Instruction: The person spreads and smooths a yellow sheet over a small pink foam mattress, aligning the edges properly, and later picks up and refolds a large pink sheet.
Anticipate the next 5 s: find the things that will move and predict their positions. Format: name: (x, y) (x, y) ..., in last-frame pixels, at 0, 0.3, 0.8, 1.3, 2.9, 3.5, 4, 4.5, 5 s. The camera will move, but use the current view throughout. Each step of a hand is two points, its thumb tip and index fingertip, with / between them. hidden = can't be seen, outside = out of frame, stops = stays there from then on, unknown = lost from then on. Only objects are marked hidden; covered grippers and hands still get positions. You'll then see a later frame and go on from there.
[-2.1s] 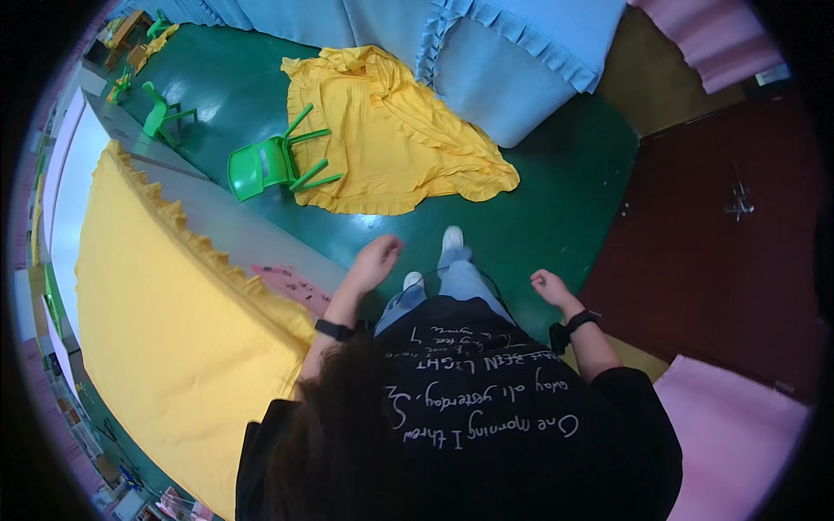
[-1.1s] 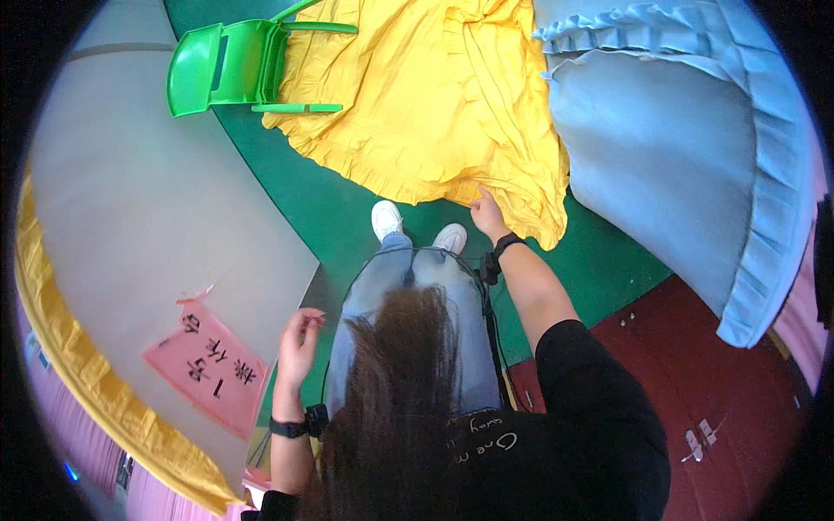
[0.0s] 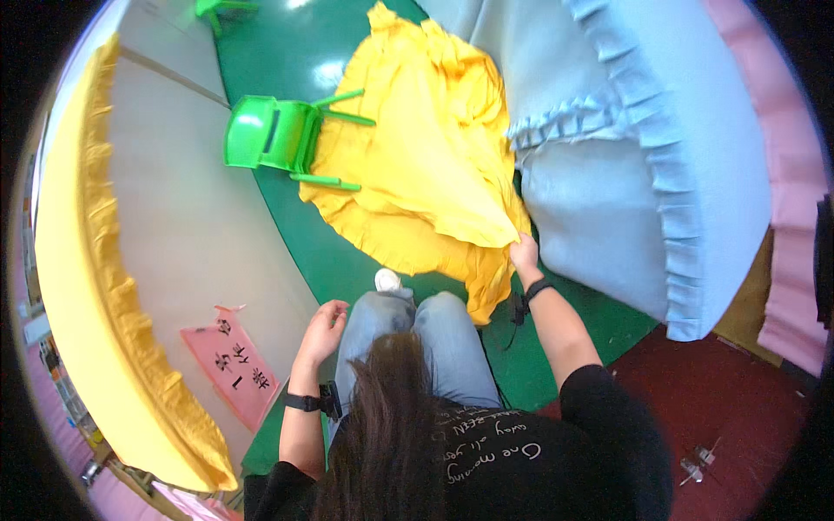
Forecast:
yellow ruffled sheet: (450, 150) (500, 157) (691, 187) (595, 179) hidden outside outside hidden hidden
left hand: (343, 314)/(345, 307) (303, 335)/(303, 322) (252, 377)/(250, 359) (202, 380)/(202, 364) (101, 116)/(103, 112) unknown
right hand: (513, 240)/(514, 235) (624, 231)/(611, 230) unknown

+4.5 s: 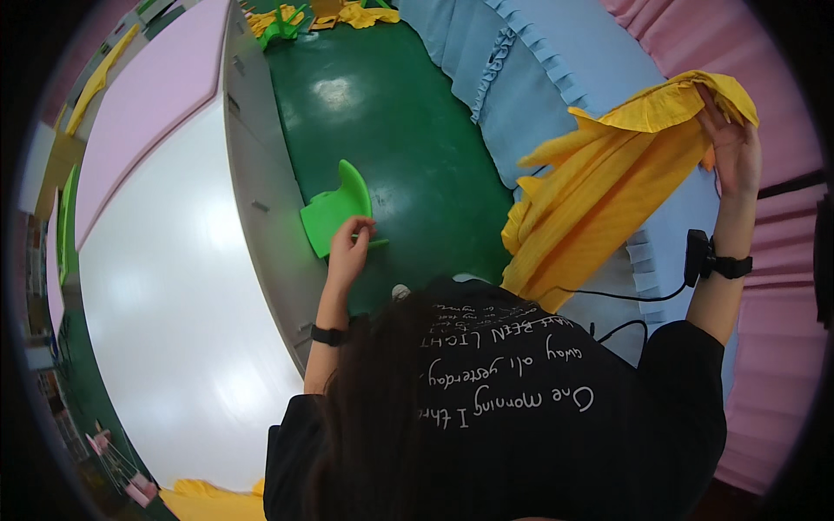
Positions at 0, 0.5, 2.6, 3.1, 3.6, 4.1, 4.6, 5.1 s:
yellow ruffled sheet: (606, 182) (587, 48) outside (182, 47) (197, 34) (179, 34) (185, 37) (178, 32)
left hand: (367, 226)/(372, 222) (484, 84)/(488, 43) unknown
right hand: (746, 110)/(720, 84) (727, 34)/outside unknown

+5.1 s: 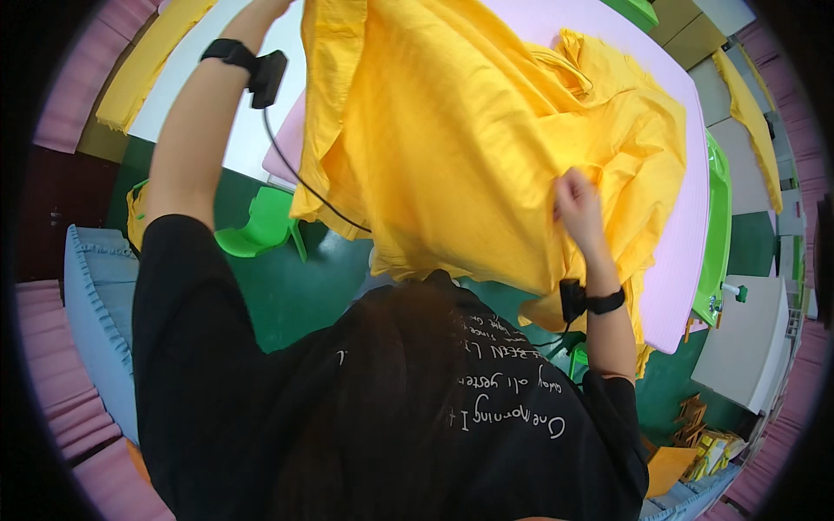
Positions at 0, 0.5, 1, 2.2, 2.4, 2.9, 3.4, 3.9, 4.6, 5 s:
yellow ruffled sheet: (482, 150) (455, 137) (417, 124) (408, 134) (429, 129) (494, 169) (552, 182) (631, 223) (639, 176) (646, 197)
left hand: outside (324, 195)/(315, 152) (271, 128)/(283, 123) (284, 162)/(295, 156) (287, 166)/(287, 155) (288, 154)/(294, 118) (534, 285)/(561, 285) (612, 314)/(650, 310) (673, 163)/(684, 151) (648, 267)/(650, 259)
right hand: (557, 182)/(560, 194) (466, 208)/(490, 187) (465, 176)/(471, 183) (455, 237)/(459, 235) (454, 251)/(456, 250) (499, 320)/(510, 315) (572, 308)/(575, 307) (638, 363)/(623, 357) (680, 315)/(688, 299) (675, 299)/(680, 290)

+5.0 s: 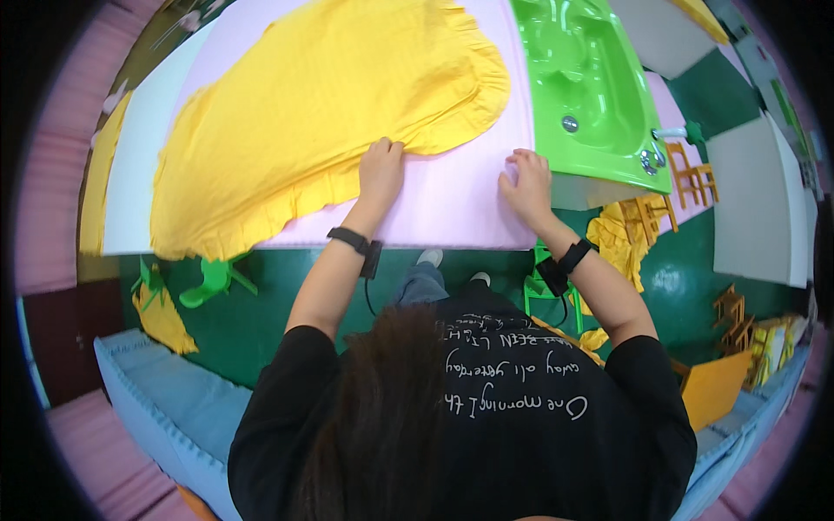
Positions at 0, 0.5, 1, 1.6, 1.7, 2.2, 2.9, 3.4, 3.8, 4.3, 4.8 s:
yellow ruffled sheet: (319, 104) (331, 160) (368, 165) (391, 152) (392, 151) (393, 149) (399, 141) (356, 140) (327, 158) (331, 149) (327, 128)
pink foam mattress: (358, 111) (358, 111) (358, 111) (392, 130) (392, 128) (393, 125) (398, 117) (362, 105) (320, 116) (322, 97) (319, 79)
left hand: (406, 160)/(404, 151) (428, 263)/(431, 251) (423, 288)/(429, 278) (401, 255)/(403, 252) (391, 251)/(395, 249) (372, 252)/(378, 246) (376, 257)/(382, 251) (359, 245)/(362, 236) (314, 218)/(314, 216) (312, 213)/(293, 214) (293, 210)/(281, 198)
right hand: (504, 177)/(512, 163) (499, 143)/(482, 138) (548, 211)/(532, 201) (537, 225)/(536, 212) (541, 217)/(542, 206) (546, 198)/(545, 186) (562, 176)/(570, 164) (555, 166)/(556, 155) (571, 182)/(585, 176) (536, 189)/(552, 172) (522, 192)/(543, 172)

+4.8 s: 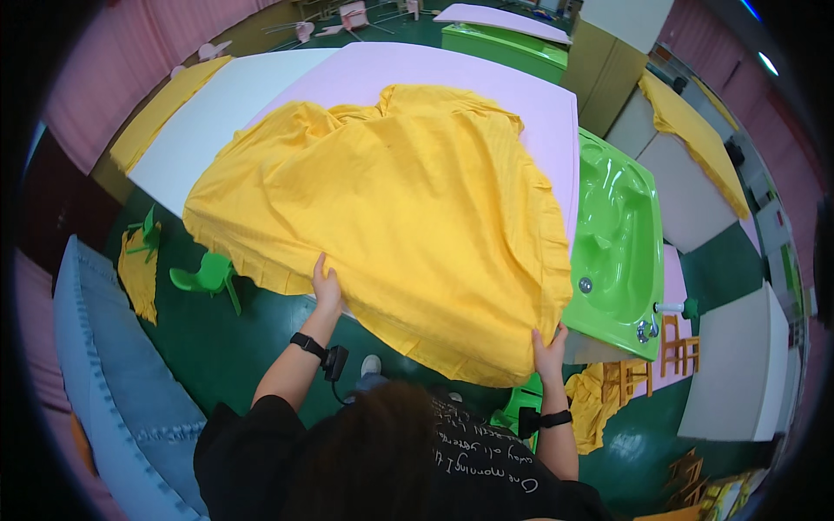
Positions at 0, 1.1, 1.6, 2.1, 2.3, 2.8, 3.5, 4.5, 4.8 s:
yellow ruffled sheet: (397, 215) (319, 192) (313, 225) (288, 206) (278, 205) (294, 195) (308, 167) (363, 190) (336, 190)
pink foam mattress: (410, 169) (378, 169) (403, 189) (388, 207) (366, 196) (380, 205) (403, 207) (409, 212) (409, 212)
left hand: (331, 269)/(325, 252) (299, 332)/(304, 322) (222, 316)/(223, 305) (301, 313)/(289, 286) (298, 335)/(283, 305) (262, 326)/(274, 297) (332, 262)/(339, 239) (531, 337)/(554, 309) (416, 316)/(423, 312)
right hand: (534, 333)/(556, 321) (442, 201)/(472, 196) (442, 340)/(438, 337) (534, 253)/(564, 239) (552, 254)/(584, 255) (554, 321)/(570, 330) (520, 355)/(535, 374) (505, 288)/(505, 274) (553, 255)/(546, 241)

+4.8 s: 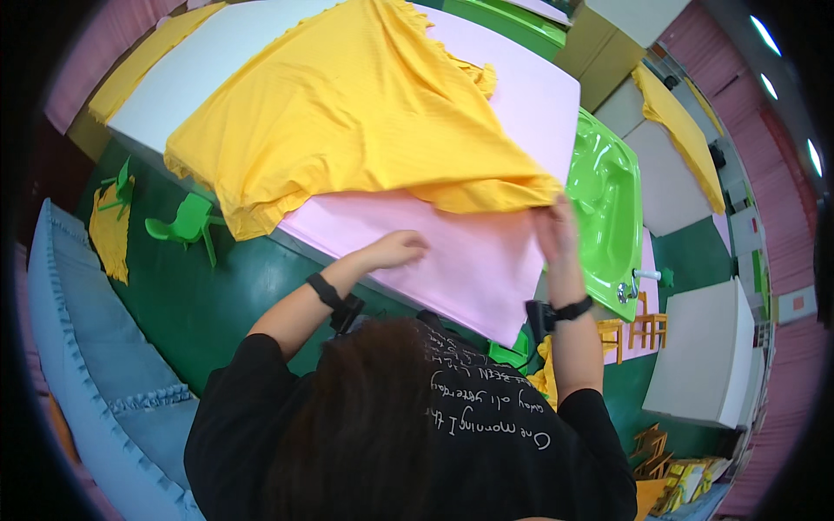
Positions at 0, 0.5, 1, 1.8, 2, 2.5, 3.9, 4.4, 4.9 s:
yellow ruffled sheet: (352, 117) (356, 126) (394, 149) (391, 181) (393, 189) (409, 216) (408, 186) (425, 195) (440, 211)
pink foam mattress: (404, 150) (404, 150) (404, 150) (404, 150) (404, 150) (404, 150) (417, 163) (423, 174) (427, 181)
left hand: (421, 250)/(425, 247) (326, 194)/(339, 185) (362, 206)/(379, 198) (424, 310)/(430, 295) (434, 287)/(450, 277) (429, 339)/(436, 326) (393, 265)/(386, 264) (412, 287)/(401, 298) (424, 287)/(421, 287)
right hand: (558, 194)/(552, 182) (634, 225)/(628, 212) (536, 262)/(535, 252) (510, 337)/(496, 297) (592, 297)/(566, 262) (517, 340)/(515, 317) (533, 313)/(530, 304) (524, 305)/(518, 296) (536, 295)/(534, 286)

